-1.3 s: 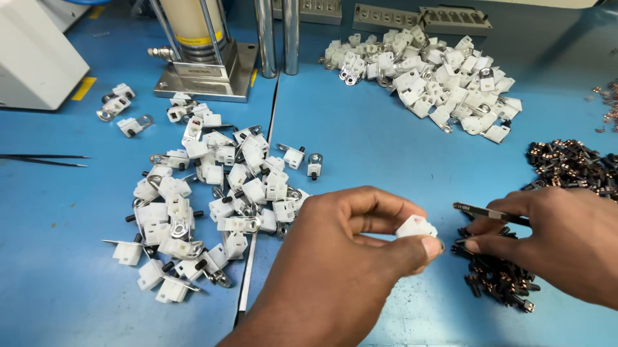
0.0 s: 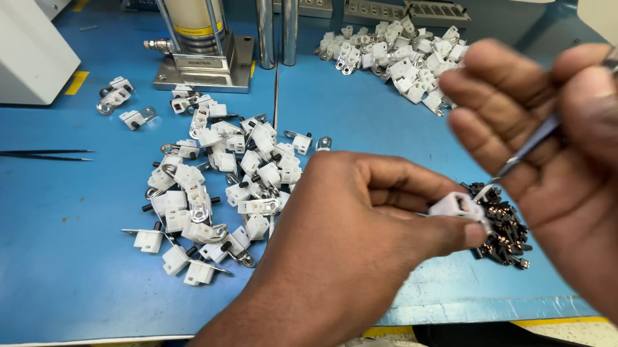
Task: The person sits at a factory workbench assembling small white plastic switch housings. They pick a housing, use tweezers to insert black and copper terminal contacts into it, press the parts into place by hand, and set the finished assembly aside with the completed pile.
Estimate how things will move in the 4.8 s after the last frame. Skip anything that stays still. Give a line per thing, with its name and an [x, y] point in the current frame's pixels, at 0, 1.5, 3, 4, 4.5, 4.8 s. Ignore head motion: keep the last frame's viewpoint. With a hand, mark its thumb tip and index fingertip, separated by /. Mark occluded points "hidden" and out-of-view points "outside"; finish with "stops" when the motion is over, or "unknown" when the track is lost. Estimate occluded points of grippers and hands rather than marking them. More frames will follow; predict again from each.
black-handled metal tweezers: [529, 147] hidden [584, 129] [513, 178] [495, 191] [481, 161]
white plastic switch housing: hidden [444, 98] [445, 199] hidden hidden hidden
white plastic switch housing: hidden hidden hidden [468, 107] [421, 223] [421, 218]
left hand: [478, 236]/[456, 215] [439, 153]/[411, 134] [470, 205]/[456, 187] [330, 120]/[309, 95] [445, 238]/[437, 232] [437, 242]/[422, 232]
right hand: [597, 102]/[570, 97] [436, 113]/[452, 114] [592, 38]/[539, 51] [460, 119]/[473, 115] [479, 219]/[487, 214] [453, 187]/[459, 175]

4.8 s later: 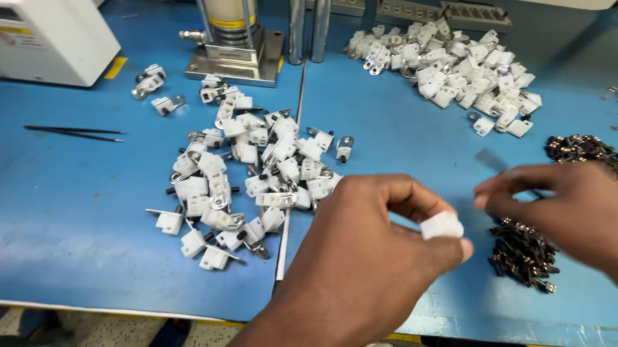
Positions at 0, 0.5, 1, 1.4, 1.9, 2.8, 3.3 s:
black-handled metal tweezers: [510, 173] [556, 142] [577, 143] [526, 138] [494, 135] [543, 148] [581, 143]
white plastic switch housing: [441, 227] [497, 200] [522, 185] [481, 194] hidden hidden hidden
white plastic switch housing: [482, 125] [482, 125] [482, 125] [482, 125] [453, 152] [463, 218] [476, 202]
black and copper terminal contact: hidden [510, 196] [533, 179] hidden hidden hidden hidden
black and copper terminal contact: hidden hidden hidden hidden hidden [492, 222] [502, 199]
left hand: [456, 252]/[441, 240] [517, 227]/[498, 216] [540, 216]/[515, 211] [507, 209]/[481, 196] [427, 136]/[400, 109] [489, 243]/[487, 216] [513, 221]/[483, 201]
right hand: [477, 198]/[485, 186] [515, 201]/[517, 181] outside/[616, 72] [544, 107]/[518, 112] [469, 163]/[475, 148] [505, 199]/[527, 200] [547, 178]/[524, 185]

